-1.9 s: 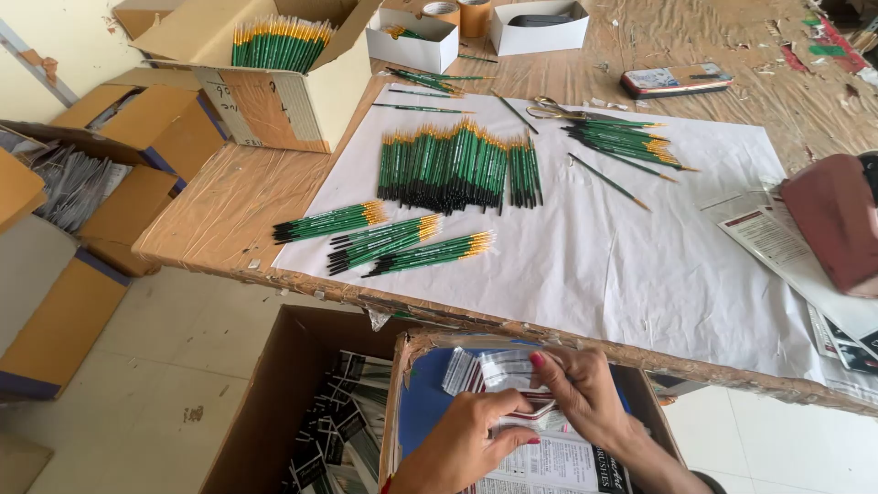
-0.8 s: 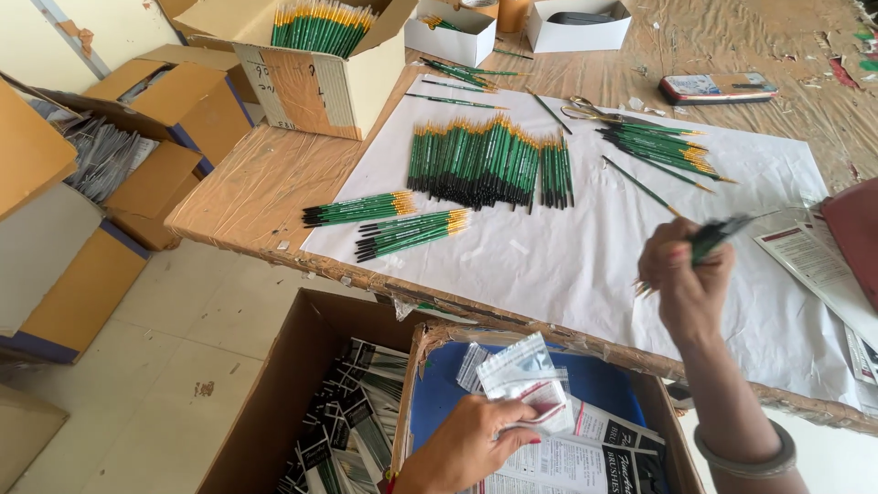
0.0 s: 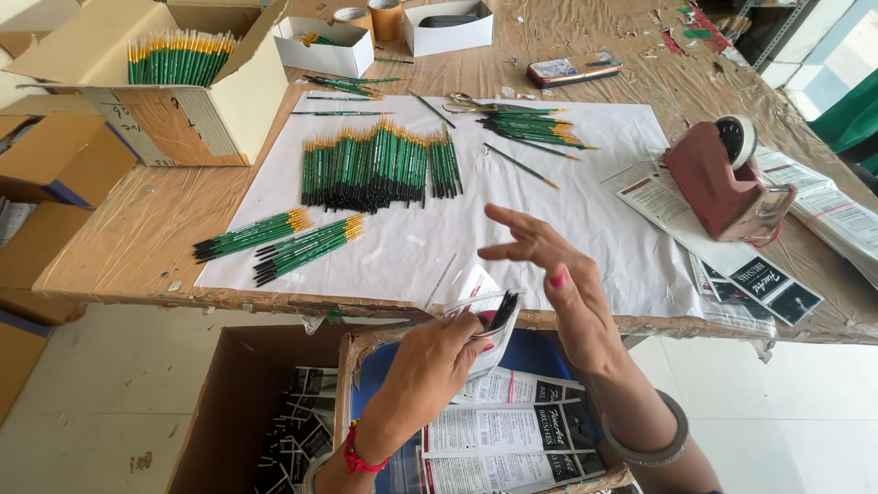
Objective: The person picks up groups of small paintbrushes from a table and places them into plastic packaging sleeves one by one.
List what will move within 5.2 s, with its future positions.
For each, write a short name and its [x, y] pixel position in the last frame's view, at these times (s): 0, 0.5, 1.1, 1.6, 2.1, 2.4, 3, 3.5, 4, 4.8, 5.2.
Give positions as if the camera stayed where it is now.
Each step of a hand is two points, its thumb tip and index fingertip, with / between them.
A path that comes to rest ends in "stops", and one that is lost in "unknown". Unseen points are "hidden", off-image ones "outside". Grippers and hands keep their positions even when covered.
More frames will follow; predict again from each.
small bundle of green paintbrushes: [309, 248] [309, 248] [309, 248] [309, 248] [306, 250] [306, 260] [518, 229] [554, 305] [508, 312] hidden hidden
printed plastic packaging sleeve: [480, 318] [484, 351] [489, 440] [489, 440] [489, 440] [489, 440] [489, 440] [489, 440] [489, 440] hidden hidden
printed plastic packaging sleeve: hidden hidden [463, 350] [407, 376] [432, 383] [422, 385] [435, 382] [508, 343] [496, 354] [497, 435] [480, 435]
left hand: [490, 344]/[480, 332] [483, 344]/[468, 336] [477, 366]/[472, 325] [427, 404]/[427, 386] [440, 422]/[437, 405] [433, 431]/[430, 418] [446, 417]/[438, 407] [507, 341]/[519, 320] [498, 347]/[502, 328] [414, 323]/[400, 299] [422, 358]/[421, 347]
right hand: [552, 269]/[493, 254] [497, 386]/[499, 355] [489, 316]/[488, 327] [404, 349]/[417, 356] [337, 260]/[326, 225] [317, 278]/[326, 237] [487, 230]/[493, 245] [533, 295]/[535, 307] [557, 341]/[527, 266] [516, 435]/[504, 410] [475, 381]/[478, 345]

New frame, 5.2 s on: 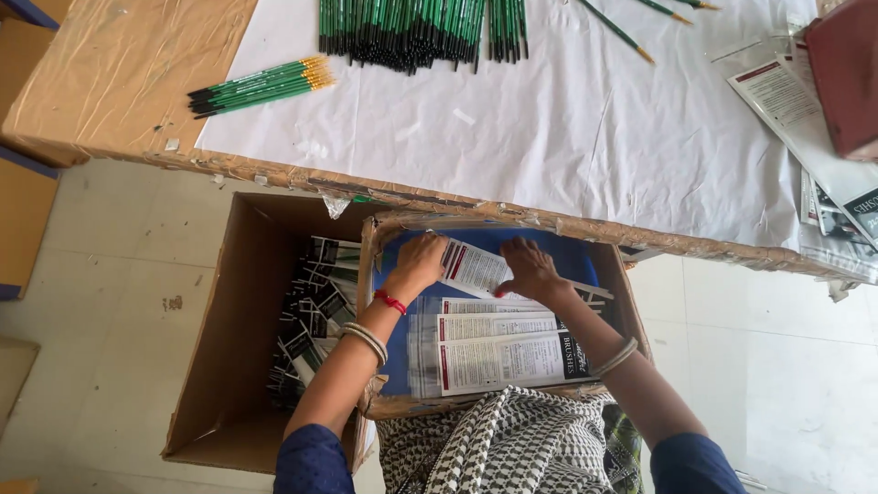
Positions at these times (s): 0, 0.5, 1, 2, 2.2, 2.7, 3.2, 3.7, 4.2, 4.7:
small bundle of green paintbrushes: [262, 86] [262, 86] [262, 86] [262, 86] [262, 86] [262, 86] [262, 86] [262, 86] [256, 89] [393, 135]
printed plastic packaging sleeve: [480, 270] [466, 266] [468, 267] [479, 295] [477, 290] [386, 283] [470, 258] [436, 267] [442, 275] [448, 275]
printed plastic packaging sleeve: hidden hidden hidden hidden [468, 248] [520, 281] [521, 284] [522, 286] stops
left hand: [441, 263]/[441, 251] [416, 271]/[411, 267] [454, 284]/[451, 263] [473, 298]/[459, 287] [430, 269]/[423, 269] [302, 269]/[300, 264] [389, 226]/[386, 212] [457, 284]/[447, 242] [455, 327]/[464, 310] [471, 335]/[470, 322]
right hand: [496, 294]/[504, 258] [501, 280]/[499, 268] [500, 274]/[495, 263] [503, 303]/[489, 292] [520, 308]/[513, 283] [567, 315]/[556, 288] [473, 270]/[468, 257] [457, 224]/[452, 238] [271, 111]/[258, 61] [374, 163]/[391, 136]

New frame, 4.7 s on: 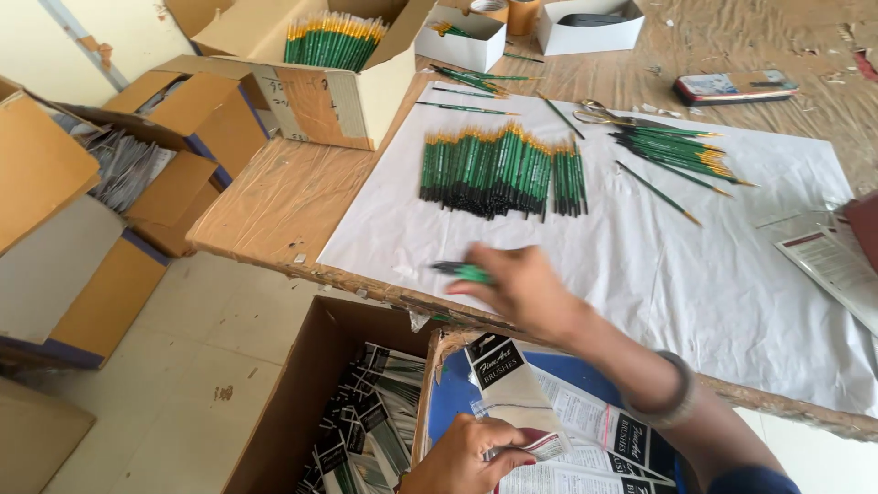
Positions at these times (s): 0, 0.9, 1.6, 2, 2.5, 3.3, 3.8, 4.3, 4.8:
small bundle of green paintbrushes: [477, 274] [659, 349] hidden hidden hidden hidden hidden hidden hidden
printed plastic packaging sleeve: [513, 398] [613, 362] [570, 424] [617, 481] stops
large bunch of green paintbrushes: [568, 178] [568, 178] [568, 178] [568, 178] [568, 186] [636, 252] [614, 244] stops
left hand: [532, 463]/[531, 448] [603, 377]/[602, 358] [571, 332]/[569, 315] [517, 265]/[515, 265] [526, 277]/[525, 281] [610, 254]/[612, 237] [617, 272]/[617, 266] [614, 272]/[616, 266] [609, 274]/[615, 270]
right hand: [456, 292]/[472, 272] [678, 296]/[639, 295] [608, 448]/[593, 411] [602, 260]/[599, 264] [558, 182]/[580, 178] [593, 282]/[581, 278] [583, 283]/[577, 268] [580, 287]/[572, 277] [578, 288]/[573, 276]

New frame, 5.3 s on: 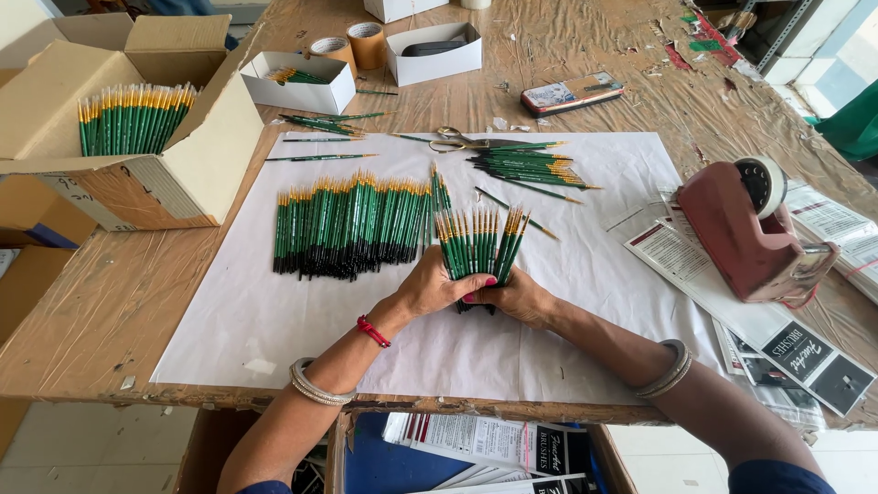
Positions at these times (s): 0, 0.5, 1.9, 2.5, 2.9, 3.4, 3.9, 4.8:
large bunch of green paintbrushes: [481, 255] [479, 253] [483, 249] [486, 252] [486, 252] [486, 254] [487, 241] [382, 349]
small bundle of green paintbrushes: hidden hidden [433, 237] [435, 235] [440, 241] [443, 244] [416, 287] [208, 301]
left hand: [490, 281]/[493, 268] [491, 281]/[491, 272] [444, 218]/[456, 221] [478, 231]/[473, 232] [481, 236]/[475, 236] [485, 239]/[486, 235] [435, 275]/[422, 302] [246, 306]/[207, 281]
right hand: [468, 298]/[461, 286] [468, 299]/[462, 292] [469, 286]/[458, 266] [469, 288]/[455, 263] [467, 292]/[451, 272] [464, 296]/[449, 278] [468, 264]/[449, 268] [468, 297]/[457, 327]

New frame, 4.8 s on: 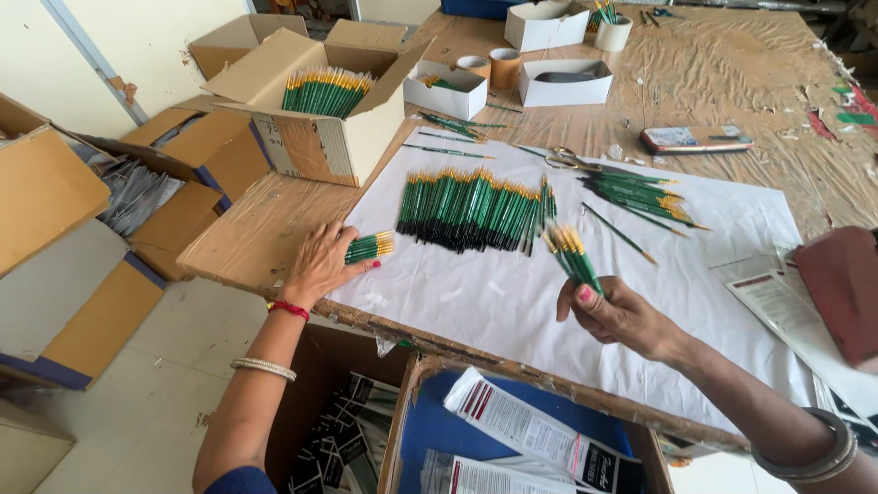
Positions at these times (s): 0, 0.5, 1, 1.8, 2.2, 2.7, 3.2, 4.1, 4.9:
large bunch of green paintbrushes: [576, 268] outside [457, 491] [525, 213] [576, 206] [553, 271] [556, 276] [559, 276] [557, 283]
left hand: [376, 265]/[351, 239] [600, 420]/[655, 442] [512, 368]/[574, 436] [490, 309]/[491, 304] [487, 306]/[488, 305] [564, 295]/[580, 285] [567, 304]/[570, 293] [554, 279]/[565, 251] [478, 219]/[484, 225]
right hand: [586, 289]/[563, 319] outside outside [514, 222]/[538, 228] [555, 220]/[544, 224] [536, 305]/[526, 292] [539, 312]/[537, 302] [536, 311]/[531, 297] [537, 308]/[524, 307]

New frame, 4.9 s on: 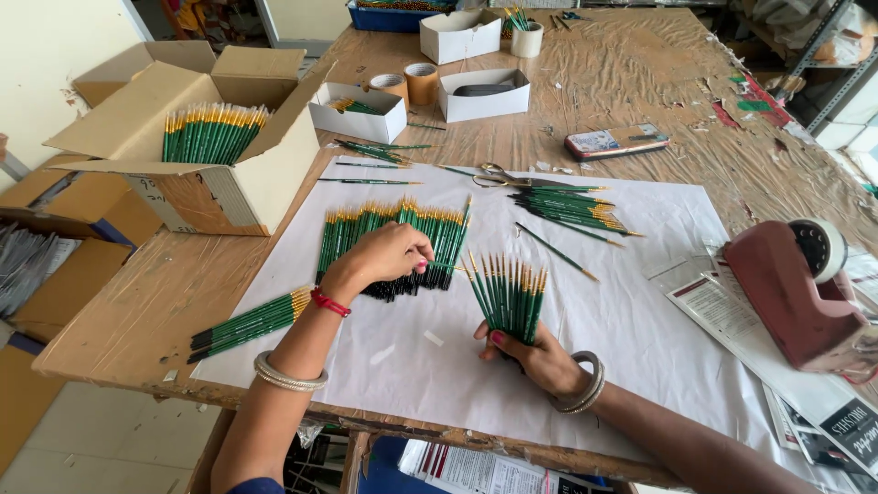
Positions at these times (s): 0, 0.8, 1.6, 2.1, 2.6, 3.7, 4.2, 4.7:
large bunch of green paintbrushes: [510, 305] [516, 297] [512, 295] [513, 296] [516, 297] [498, 315] [476, 403] [510, 365]
single green paintbrush: [556, 251] [556, 251] [556, 251] [556, 251] [556, 251] [556, 251] [556, 251] [575, 244]
left hand: [417, 245]/[424, 250] [527, 283]/[528, 287] [522, 283]/[524, 282] [521, 288]/[521, 282] [494, 260]/[509, 274] [441, 219]/[446, 218] [537, 261]/[541, 260] [580, 242]/[568, 237]
right hand: [494, 335]/[480, 336] [494, 333]/[482, 319] [493, 336]/[482, 321] [495, 336]/[483, 320] [495, 337]/[483, 322] [491, 348]/[478, 341] [487, 400]/[463, 378] [512, 369]/[481, 344]

